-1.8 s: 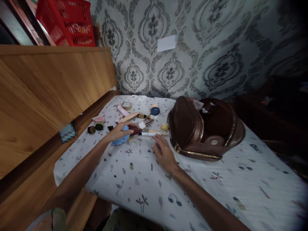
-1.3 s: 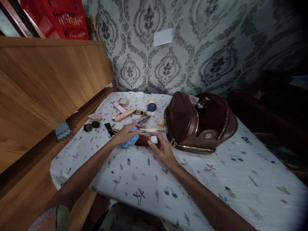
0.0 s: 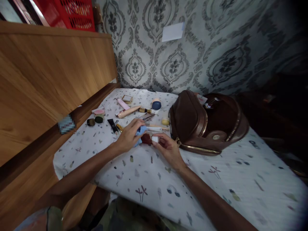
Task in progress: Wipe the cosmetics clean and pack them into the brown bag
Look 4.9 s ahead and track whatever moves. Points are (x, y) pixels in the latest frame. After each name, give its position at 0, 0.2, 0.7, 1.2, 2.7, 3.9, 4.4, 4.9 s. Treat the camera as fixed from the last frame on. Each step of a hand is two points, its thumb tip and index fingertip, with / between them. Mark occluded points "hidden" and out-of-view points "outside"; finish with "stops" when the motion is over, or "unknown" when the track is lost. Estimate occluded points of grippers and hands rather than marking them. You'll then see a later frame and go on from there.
blue cleaning cloth: (140, 133) (150, 135) (129, 140) (151, 146) (135, 155) (192, 152) (189, 142) (196, 128)
dark red bottle with white cap: (148, 139) (149, 142) (144, 139) (157, 141) (152, 147) (233, 142) (241, 130) (242, 116)
left hand: (146, 131)/(146, 128) (151, 135)/(151, 135) (134, 132)/(133, 134) (151, 145)/(154, 142) (152, 147)/(152, 144) (233, 130)/(218, 136) (212, 123)/(216, 124) (191, 122)/(212, 120)
right hand: (152, 141)/(153, 137) (151, 144)/(151, 139) (152, 143)/(152, 139) (158, 136)/(162, 142) (159, 142)/(158, 139) (264, 132)/(245, 128) (287, 122)/(269, 117) (255, 105)/(252, 104)

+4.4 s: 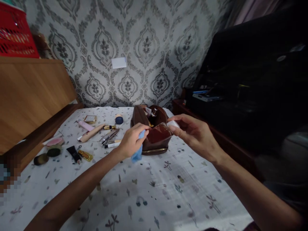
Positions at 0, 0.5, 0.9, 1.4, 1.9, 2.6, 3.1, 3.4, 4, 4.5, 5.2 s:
blue cleaning cloth: (138, 150) (143, 136) (142, 136) stops
dark red bottle with white cap: (160, 133) (162, 122) (156, 120) (157, 122) (157, 123) (158, 123) (156, 125) (155, 126) (159, 123) (158, 124) (155, 125)
left hand: (147, 131)/(151, 131) (139, 132)/(151, 128) (136, 135)/(150, 128) (136, 135)/(150, 127) (136, 134)/(150, 127) (140, 133)/(152, 127) stops
right hand: (169, 126)/(168, 123) (164, 115)/(165, 114) (154, 114)/(156, 114) (156, 121)/(156, 119) (155, 122)/(155, 119) (158, 122)/(156, 119) (158, 124)/(154, 120) (157, 123)/(152, 122) (161, 122)/(158, 121) (154, 117)/(159, 117) (153, 116)/(158, 115)

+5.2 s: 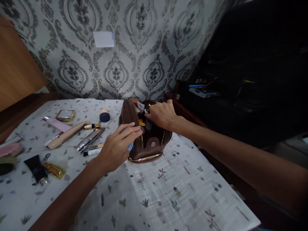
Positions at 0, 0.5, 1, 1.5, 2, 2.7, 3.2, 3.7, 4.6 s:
left hand: (128, 142)/(144, 134) (128, 142)/(144, 134) (129, 142)/(144, 134) (130, 142)/(145, 134) (131, 142)/(146, 134) (131, 142)/(146, 135) (131, 142)/(145, 134) (135, 140)/(146, 134) (136, 139)/(147, 133)
right hand: (146, 114)/(152, 113) (145, 119)/(149, 118) (149, 122)/(149, 119) (149, 124)/(147, 120) (149, 124)/(148, 120) (148, 123)/(147, 119) (150, 114)/(148, 113) (143, 168)/(149, 181) (136, 172)/(142, 182)

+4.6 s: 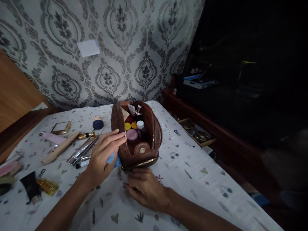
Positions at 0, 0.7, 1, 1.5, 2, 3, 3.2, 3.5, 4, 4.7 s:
blue cleaning cloth: (113, 159) (114, 161) (115, 163) (95, 179) (97, 184) (70, 148) (90, 146) (106, 142) (94, 142) (78, 171)
left hand: (117, 148)/(128, 139) (118, 148)/(130, 139) (119, 149)/(131, 140) (101, 178)/(105, 163) (96, 185)/(105, 176) (68, 148)/(71, 141) (89, 148)/(93, 140) (105, 145)/(109, 137) (92, 145)/(94, 137) (74, 173)/(80, 165)
right hand: (125, 183)/(133, 193) (125, 185)/(132, 192) (126, 185)/(133, 193) (124, 184)/(133, 192) (120, 189)/(128, 196) (103, 188)/(111, 199) (103, 187)/(111, 198) (103, 187)/(111, 198) (103, 188)/(111, 198) (101, 189)/(111, 199)

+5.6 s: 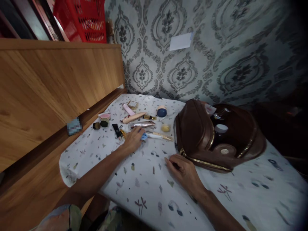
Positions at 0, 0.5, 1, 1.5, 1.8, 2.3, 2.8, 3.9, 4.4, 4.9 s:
blue cleaning cloth: (144, 137) (144, 137) (122, 123) (126, 122) (126, 122) stops
left hand: (141, 137)/(145, 133) (141, 138)/(145, 135) (122, 124)/(123, 118) (126, 123)/(127, 119) (126, 123)/(127, 120) (128, 123)/(128, 121) (131, 124)/(129, 124) stops

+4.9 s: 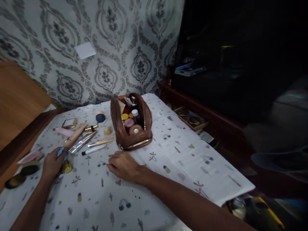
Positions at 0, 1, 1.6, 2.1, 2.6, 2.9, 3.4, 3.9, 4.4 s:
blue cleaning cloth: (60, 153) (44, 159) (54, 157) (75, 149) (75, 150) (72, 154) (75, 151) (71, 159) (77, 163)
metallic rose-silver tube: (83, 142) (83, 142) (83, 142) (83, 142) (85, 141) (86, 142) (87, 142) (92, 145) (100, 158)
left hand: (66, 149)/(66, 152) (44, 151)/(49, 152) (54, 149)/(57, 146) (78, 148)/(78, 142) (79, 149)/(79, 143) (77, 149)/(79, 146) (81, 151)/(80, 146) (80, 157)/(81, 149) (86, 164)/(91, 157)
right hand: (108, 166)/(113, 168) (106, 163)/(115, 169) (105, 164)/(114, 170) (109, 164)/(116, 170) (110, 165)/(116, 170) (109, 164)/(116, 170) (108, 164)/(115, 170) (106, 163)/(110, 166) (102, 157)/(107, 156)

